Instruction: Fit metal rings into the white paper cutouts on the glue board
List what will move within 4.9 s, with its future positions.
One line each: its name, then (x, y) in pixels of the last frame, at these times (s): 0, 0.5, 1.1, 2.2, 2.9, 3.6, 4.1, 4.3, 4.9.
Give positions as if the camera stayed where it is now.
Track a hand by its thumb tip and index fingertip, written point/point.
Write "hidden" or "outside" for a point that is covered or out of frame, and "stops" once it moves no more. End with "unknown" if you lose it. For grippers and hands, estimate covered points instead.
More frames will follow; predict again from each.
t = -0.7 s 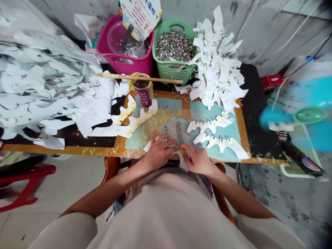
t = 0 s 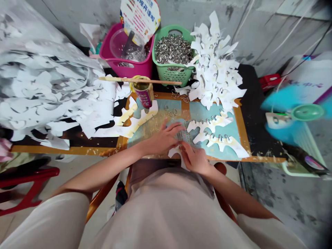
white notched paper cutout: (175, 149) (173, 150) (176, 152) (174, 152) (177, 149) (170, 143) (171, 146) (166, 147) (165, 150)
small metal ring: hidden hidden hidden hidden hidden hidden (179, 145) (174, 149) (173, 150)
left hand: (176, 145)/(175, 147) (168, 148)/(177, 143) (167, 149)/(174, 149) (167, 148)/(171, 147) (170, 152)/(174, 150) (171, 158)/(177, 153) (161, 157)/(158, 151) (170, 152)/(164, 158) (170, 153)/(162, 162)
right hand: (183, 153)/(180, 143) (183, 157)/(176, 150) (182, 155)/(176, 145) (178, 150)/(174, 144) (188, 146)/(185, 142) (180, 145)/(181, 141) (178, 147)/(180, 147) (175, 151)/(177, 151) (176, 156)/(171, 149)

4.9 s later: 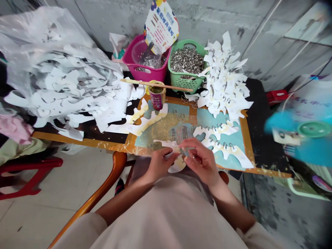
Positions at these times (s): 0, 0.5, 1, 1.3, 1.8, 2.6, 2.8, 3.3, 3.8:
white notched paper cutout: (175, 148) (174, 149) (176, 153) (165, 135) (155, 128) (155, 135) stops
small metal ring: (180, 152) (179, 153) (184, 142) (189, 140) (186, 147) (182, 169) (183, 169) stops
left hand: (176, 154)/(168, 162) (178, 155)/(169, 161) (178, 157)/(175, 156) (168, 139)/(152, 124) (161, 139)/(156, 135) (179, 171)/(181, 169) (169, 169)/(170, 170) (136, 151)/(134, 160) (137, 151)/(137, 154)
right hand: (184, 156)/(180, 149) (182, 153)/(181, 155) (184, 142)/(184, 141) (204, 137)/(192, 135) (189, 144)/(185, 139) (180, 169)/(183, 170) (177, 172)/(174, 172) (188, 159)/(182, 163) (187, 157)/(181, 162)

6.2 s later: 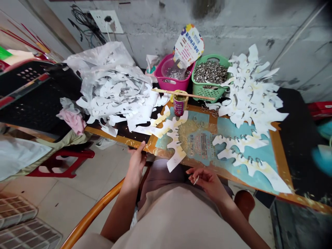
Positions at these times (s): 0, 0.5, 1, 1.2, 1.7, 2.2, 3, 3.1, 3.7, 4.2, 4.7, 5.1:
white notched paper cutout: (175, 140) (175, 140) (175, 140) (175, 140) (175, 140) (174, 139) (171, 147) (171, 147) (184, 150) (188, 148) stops
small metal ring: (197, 180) (192, 177) (194, 175) (191, 177) (194, 170) (191, 154) (180, 156) (179, 156) (196, 152) (199, 150) (201, 152) (203, 153)
right hand: (193, 179)/(193, 178) (191, 175)/(185, 166) (194, 174)/(191, 173) (192, 176)/(191, 177) (197, 169)/(198, 170) (194, 154)/(194, 149) (182, 157)/(180, 156) (181, 158)/(181, 157) (198, 156)/(197, 159) (201, 157)/(200, 159) (204, 158)/(198, 157) (208, 160)/(203, 162)

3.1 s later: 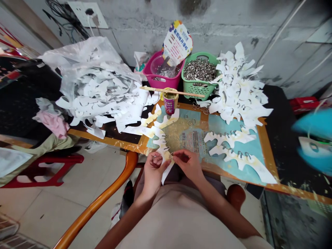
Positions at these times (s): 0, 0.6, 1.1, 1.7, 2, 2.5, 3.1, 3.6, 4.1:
white notched paper cutout: (163, 147) (176, 149) (180, 147) stops
small metal ring: (172, 155) (188, 151) (191, 149) (194, 150) (195, 151) (192, 152) (192, 152) (195, 151) (192, 151)
left hand: (170, 161)/(159, 158) (190, 182)/(177, 160) (190, 153)/(194, 143) (190, 155)/(192, 158) stops
right hand: (173, 157)/(173, 156) (190, 155)/(190, 157) (194, 155)/(193, 157) (196, 156)/(191, 155) (200, 158)/(196, 160) (195, 155)/(192, 157) (198, 153)/(194, 155) (203, 151)/(200, 154) (195, 154)/(193, 155)

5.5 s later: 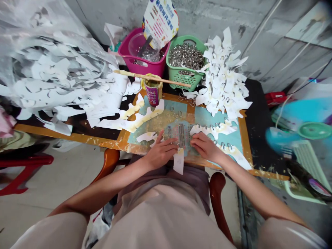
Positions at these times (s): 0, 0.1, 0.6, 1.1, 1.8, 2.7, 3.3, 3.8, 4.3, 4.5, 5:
white notched paper cutout: (165, 142) (165, 142) (165, 142) (166, 143) (168, 146) (168, 147) (167, 147) (168, 147) (176, 158) (180, 173) (178, 160)
small metal ring: (181, 145) (181, 145) (181, 146) (181, 146) (180, 146) hidden hidden hidden hidden (180, 159) (175, 147)
left hand: (174, 151)/(177, 153) (173, 151)/(178, 153) (175, 151)/(178, 153) (175, 152)/(180, 153) (173, 146)/(179, 141) (175, 148)/(183, 149) (170, 156)/(177, 154) (171, 163)/(177, 156) (175, 155)/(172, 155) (178, 164)/(173, 169) (173, 152)/(167, 160)
right hand: (192, 146)/(188, 147) (192, 150)/(186, 145) (183, 153)/(180, 153) (193, 153)/(185, 150) (186, 157)/(182, 146) (184, 161)/(178, 154) (181, 161)/(180, 157) (183, 150)/(186, 148) (180, 155)/(181, 157) (185, 163)/(189, 165) (178, 161)/(177, 165)

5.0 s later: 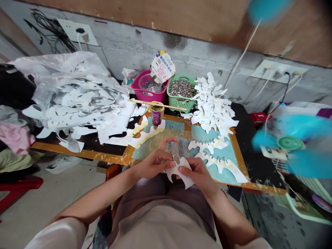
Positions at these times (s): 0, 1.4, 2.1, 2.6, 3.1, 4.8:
white notched paper cutout: (179, 169) (179, 165) (179, 167) (179, 169) (179, 168) (200, 151)
white notched paper cutout: (144, 138) (144, 138) (144, 138) (144, 138) (144, 138) (148, 144)
left hand: (174, 162)/(169, 170) (172, 164)/(175, 156) (174, 162)/(179, 160) (174, 166)/(181, 165) (172, 168)/(182, 166) (145, 150)/(144, 147)
right hand: (179, 169)/(178, 175) (189, 163)/(193, 159) (184, 163)/(180, 161) (188, 165)/(183, 163) (186, 166)/(180, 157) (188, 121)/(187, 119)

